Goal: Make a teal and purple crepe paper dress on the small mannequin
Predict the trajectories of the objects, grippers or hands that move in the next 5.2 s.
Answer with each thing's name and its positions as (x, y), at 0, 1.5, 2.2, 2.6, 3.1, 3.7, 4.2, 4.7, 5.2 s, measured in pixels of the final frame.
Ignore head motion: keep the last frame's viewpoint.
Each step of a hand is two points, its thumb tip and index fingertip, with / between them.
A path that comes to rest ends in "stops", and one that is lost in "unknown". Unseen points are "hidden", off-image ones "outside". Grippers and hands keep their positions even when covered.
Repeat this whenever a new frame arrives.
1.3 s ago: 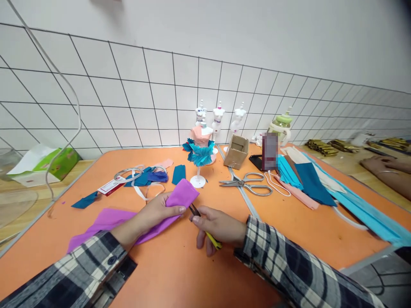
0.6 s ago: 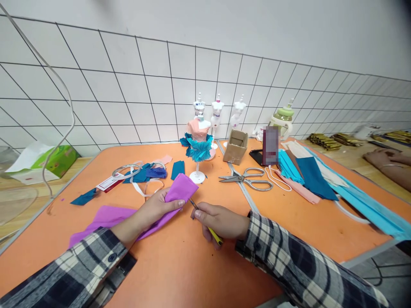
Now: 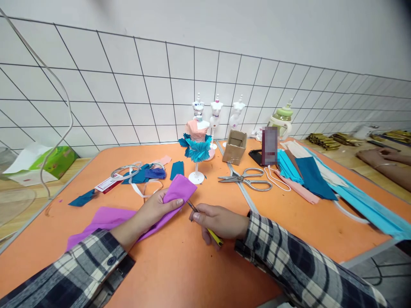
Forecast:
yellow-handled thread snips: (205, 222) (197, 213) stops
right hand: (192, 217)/(194, 223) (190, 215)/(194, 221) (190, 208)/(190, 219) stops

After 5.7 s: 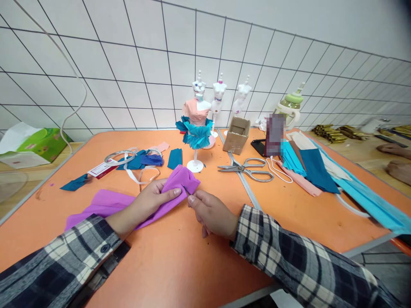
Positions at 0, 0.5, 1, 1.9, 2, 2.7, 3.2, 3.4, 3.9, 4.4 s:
left hand: (184, 191)/(183, 192) (186, 196)/(187, 195) (182, 185)/(182, 195) (182, 189)/(184, 196) (183, 189)/(185, 197) (183, 189)/(188, 198) (183, 190)/(189, 196) (186, 193)/(194, 196) (183, 189)/(191, 190) (187, 194)/(189, 202)
right hand: (187, 199)/(190, 208) (186, 198)/(187, 206) (186, 200)/(186, 207) (188, 197)/(189, 205) (188, 197)/(187, 201) (189, 195)/(191, 200) (186, 197)/(190, 199) (187, 195)/(189, 200) (183, 200)/(186, 199) (184, 199)/(185, 196)

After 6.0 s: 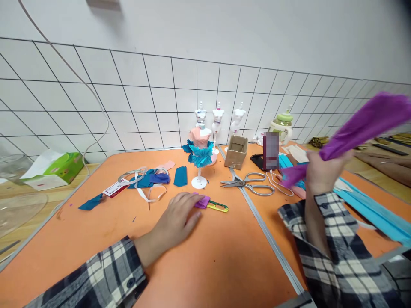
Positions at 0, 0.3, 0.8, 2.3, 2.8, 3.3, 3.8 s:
large purple crepe paper sheet: (350, 135) (323, 179) (322, 183) stops
purple crepe paper strip: (202, 201) (200, 201) (200, 198) (196, 209) (194, 208) (192, 200) (202, 211)
left hand: (198, 214)/(205, 200) (190, 204)/(196, 193) (178, 198)/(183, 200) (186, 198)/(192, 190) (191, 197)/(194, 198) (183, 191)/(186, 192) (201, 221)/(197, 189)
right hand: (309, 154)/(317, 145) (309, 174)/(324, 159) (197, 202)/(204, 192) (201, 204)/(200, 203) (197, 207)/(197, 196) (199, 212)/(194, 187) (199, 202)/(200, 200)

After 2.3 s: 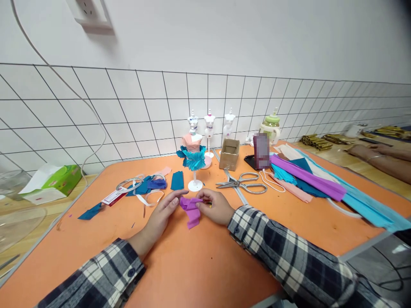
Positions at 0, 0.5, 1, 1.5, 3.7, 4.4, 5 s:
yellow-handled thread snips: (203, 202) (203, 202) (203, 202) (203, 202) (203, 202) (201, 203) (212, 201)
purple crepe paper strip: (192, 210) (190, 209) (188, 202) (198, 211) (192, 213) (194, 231) (194, 215)
left hand: (181, 200)/(188, 193) (187, 199)/(191, 200) (179, 194)/(182, 195) (198, 221)/(193, 192) (184, 201)/(176, 200) (185, 210)/(188, 206) (168, 197)/(167, 192)
right hand: (197, 206)/(196, 204) (194, 209)/(193, 198) (195, 213)/(190, 190) (195, 204)/(196, 202) unknown

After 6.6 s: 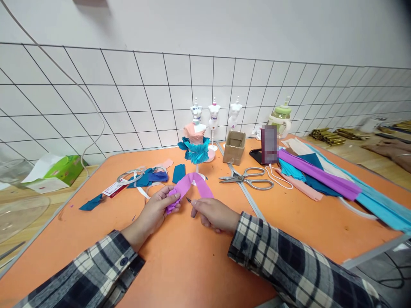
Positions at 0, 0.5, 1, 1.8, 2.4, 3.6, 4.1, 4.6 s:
yellow-handled thread snips: (198, 209) (199, 211) (200, 210) (200, 209) (200, 208) (198, 207) (199, 207) (209, 196)
purple crepe paper strip: (198, 181) (200, 183) (200, 184) (200, 185) (200, 185) (200, 186) (200, 186) (204, 195)
left hand: (183, 195)/(179, 192) (186, 198)/(184, 191) (189, 201)/(186, 187) (187, 197)/(184, 201) (188, 197)/(185, 203) (191, 200)/(187, 207) (192, 201)/(188, 208) (181, 200)/(184, 194)
right hand: (192, 204)/(194, 215) (193, 197)/(193, 214) (193, 197)/(193, 212) (192, 198)/(194, 212) (191, 198)/(195, 212) (191, 199)/(191, 212) (189, 198)/(192, 211) (205, 183)/(199, 194)

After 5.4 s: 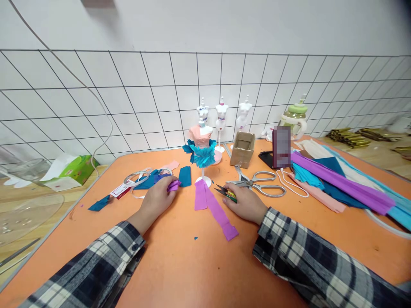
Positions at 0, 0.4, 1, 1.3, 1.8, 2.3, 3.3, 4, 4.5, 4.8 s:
purple crepe paper strip: (213, 204) (213, 204) (213, 204) (212, 203) (202, 197) (220, 205) (206, 210) stops
left hand: (176, 187)/(179, 181) (177, 193)/(182, 187) (190, 203)/(192, 184) (197, 206)/(201, 201) (178, 190)/(176, 199) (199, 227)/(202, 215) (192, 217)/(195, 218) (192, 213)/(195, 214) (191, 207)/(197, 200) (189, 204)/(194, 195)
right hand: (226, 199)/(223, 190) (229, 199)/(224, 192) (228, 199)/(227, 188) (223, 201)/(227, 190) (230, 192)/(227, 193) (255, 187)/(249, 194) (216, 212)/(218, 214) (220, 212)/(221, 214) (224, 210)/(222, 212) (220, 208)/(214, 205)

